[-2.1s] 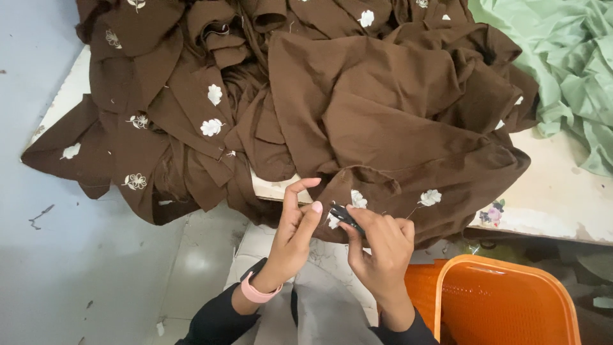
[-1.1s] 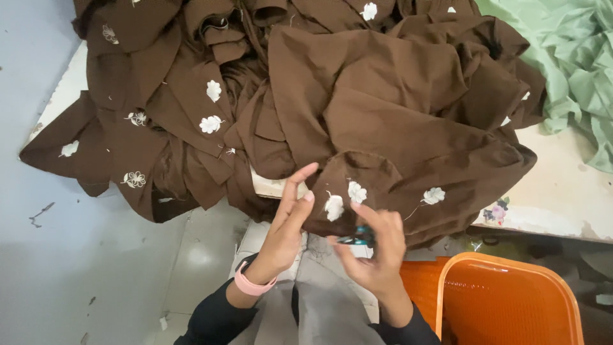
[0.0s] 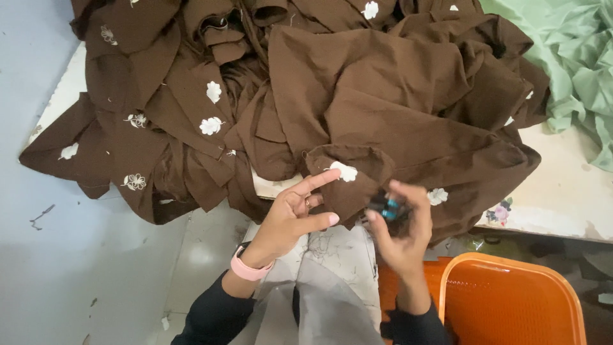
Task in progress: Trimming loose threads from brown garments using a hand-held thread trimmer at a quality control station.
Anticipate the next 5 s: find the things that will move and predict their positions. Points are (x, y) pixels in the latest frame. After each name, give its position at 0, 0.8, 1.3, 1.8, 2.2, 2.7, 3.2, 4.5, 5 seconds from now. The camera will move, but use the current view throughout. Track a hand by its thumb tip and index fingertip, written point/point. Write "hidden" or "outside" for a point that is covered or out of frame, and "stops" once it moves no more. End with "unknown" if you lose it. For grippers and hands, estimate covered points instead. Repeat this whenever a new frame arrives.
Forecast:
black and teal thread trimmer: (385, 209) (354, 223) (352, 222) (414, 211) (381, 200) (457, 186) (446, 182) hidden (418, 107)
brown garment with embroidered flowers: (400, 134) (401, 138) (400, 137) (379, 124) (377, 125) (376, 129) (367, 125) (603, 344) (519, 330)
left hand: (340, 222)/(335, 171) (337, 221)/(344, 191) (332, 216)/(334, 178) (113, 200)/(62, 186) (44, 183)/(29, 158) (113, 153)/(117, 176) (119, 154)/(126, 171) (191, 136)/(173, 124) (188, 138)/(175, 128)
right hand: (371, 208)/(392, 181) (347, 224)/(358, 217) (348, 223)/(354, 215) (411, 205)/(442, 186) (386, 177)/(388, 175) (435, 169)/(437, 175) (421, 170)/(448, 138) (577, 336)/(598, 314) (391, 111)/(409, 102)

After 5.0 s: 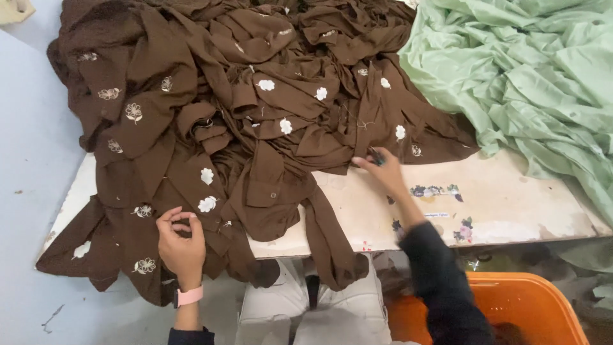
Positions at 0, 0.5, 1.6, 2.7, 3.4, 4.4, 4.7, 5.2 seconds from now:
black and teal thread trimmer: (376, 157) (416, 158) hidden (301, 114) (346, 125) hidden hidden (529, 244)
brown garment with embroidered flowers: (378, 110) (378, 107) (352, 167) (267, 145) (279, 153) (289, 57) (293, 21) (306, 146)
left hand: (191, 218)/(180, 211) (189, 221)/(180, 216) (334, 217)/(313, 188) (196, 130)/(185, 108) (234, 132)/(218, 126) unknown
right hand: (355, 164)/(369, 153) (407, 149)/(416, 149) (314, 344)/(291, 333) (294, 112)/(292, 105) (340, 130)/(342, 124) unknown

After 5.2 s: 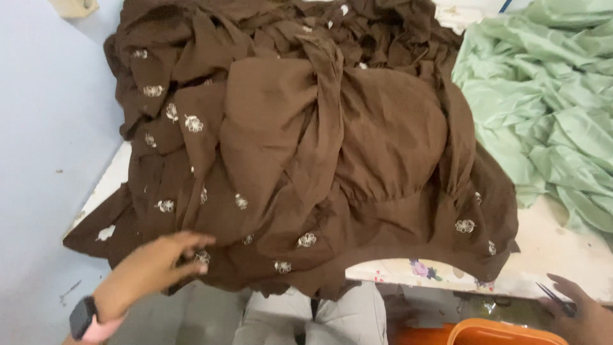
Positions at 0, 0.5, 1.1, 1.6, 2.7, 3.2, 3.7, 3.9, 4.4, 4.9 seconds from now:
black and teal thread trimmer: (559, 302) (404, 277) (372, 198) (394, 229) (405, 225) (374, 257) (391, 254) (407, 259) (393, 254) (381, 238)
brown garment with embroidered flowers: (330, 163) (335, 163) (338, 168) (342, 161) stops
left hand: (209, 270)/(216, 241) (336, 123)/(310, 95) (328, 305)/(348, 262) (355, 201)/(355, 164) (349, 214)/(348, 208) (346, 208)/(343, 208) (344, 209)/(342, 208) (342, 204)/(345, 204) (365, 221)/(363, 224) (362, 216)/(359, 223)
right hand: (542, 296)/(549, 274) (401, 282)/(376, 267) (355, 195)/(378, 168) (378, 206)/(370, 198) (384, 202)/(385, 199) (374, 222)/(370, 222) (399, 225)/(394, 224) (393, 229)/(390, 228) (381, 236)/(389, 229) (374, 232)/(391, 239)

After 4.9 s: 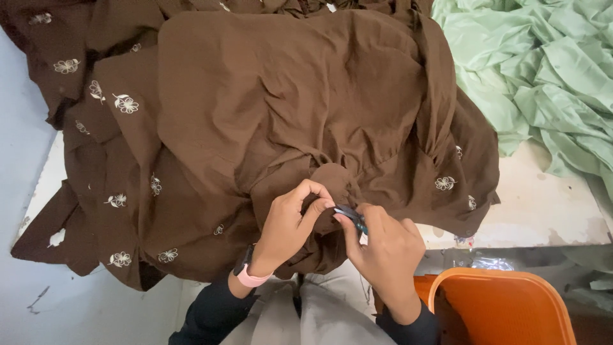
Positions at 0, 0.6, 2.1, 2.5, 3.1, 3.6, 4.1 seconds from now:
black and teal thread trimmer: (351, 218) (344, 226) (352, 216) (356, 216) (386, 235) (319, 240) (321, 253)
left hand: (327, 197)/(326, 204) (325, 194)/(324, 195) (324, 198)/(321, 187) (325, 199)/(323, 187) (319, 203)/(320, 197) (282, 186)/(283, 173) (304, 182)/(301, 156)
right hand: (342, 212)/(362, 217) (332, 221)/(349, 223) (347, 215)/(363, 212) (347, 212)/(361, 209) (364, 210)/(359, 211) (326, 223)/(319, 222) (323, 235)/(325, 241)

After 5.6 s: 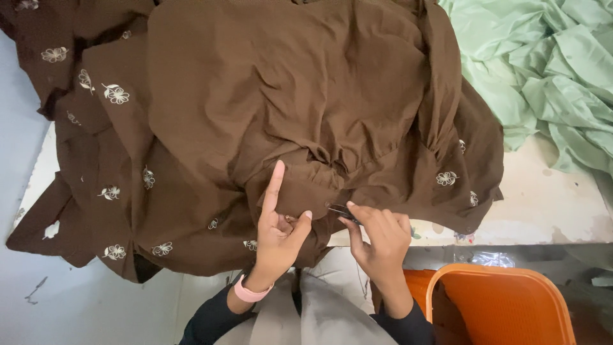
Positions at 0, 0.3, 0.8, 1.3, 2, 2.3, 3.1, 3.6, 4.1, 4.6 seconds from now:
black and teal thread trimmer: (344, 213) (342, 218) (335, 220) (337, 218) (353, 222) (353, 222) (382, 188) (384, 195) (386, 190) (388, 224)
left hand: (309, 213)/(279, 165) (321, 216)/(276, 164) (326, 223)/(275, 166) (325, 232)/(276, 170) (317, 218)/(280, 171) (316, 224)/(280, 178) (305, 250)/(309, 235) (327, 216)/(330, 218) (343, 273)/(334, 277) (336, 215)/(332, 218)
right hand: (345, 214)/(349, 208) (340, 217)/(342, 212) (338, 219)/(339, 215) (339, 218)/(342, 213) (341, 223)/(345, 212) (339, 220)/(343, 212) (363, 185)/(368, 193) (364, 189)/(363, 196) (368, 187)/(365, 193) (355, 207)/(365, 185)

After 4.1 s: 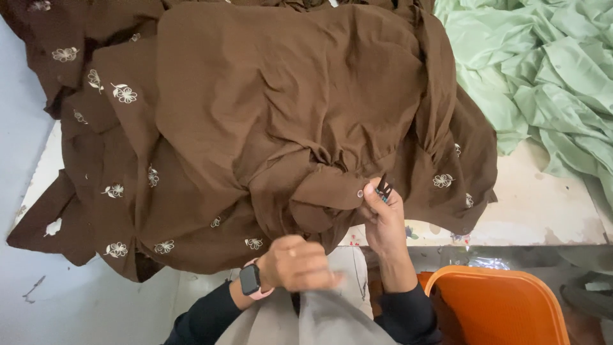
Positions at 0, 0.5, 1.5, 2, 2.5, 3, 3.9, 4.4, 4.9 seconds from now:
black and teal thread trimmer: (383, 190) (385, 221) (344, 217) (351, 221) (348, 222) (366, 207) (368, 203) (354, 201) (342, 216)
left hand: (342, 268)/(333, 272) (335, 211)/(332, 214) (323, 207)/(310, 224) (326, 205)/(311, 228) (325, 206)/(317, 223) (320, 208)/(314, 191) (305, 203)/(296, 186) (310, 208)/(306, 214) (315, 211)/(304, 223)
right hand: (366, 187)/(363, 192) (353, 205)/(363, 183) (349, 218)/(351, 213) (348, 221)/(348, 215) (342, 219)/(344, 215) (343, 198)/(349, 186) (343, 204)/(357, 184) (335, 202)/(344, 185) (333, 209)/(338, 209)

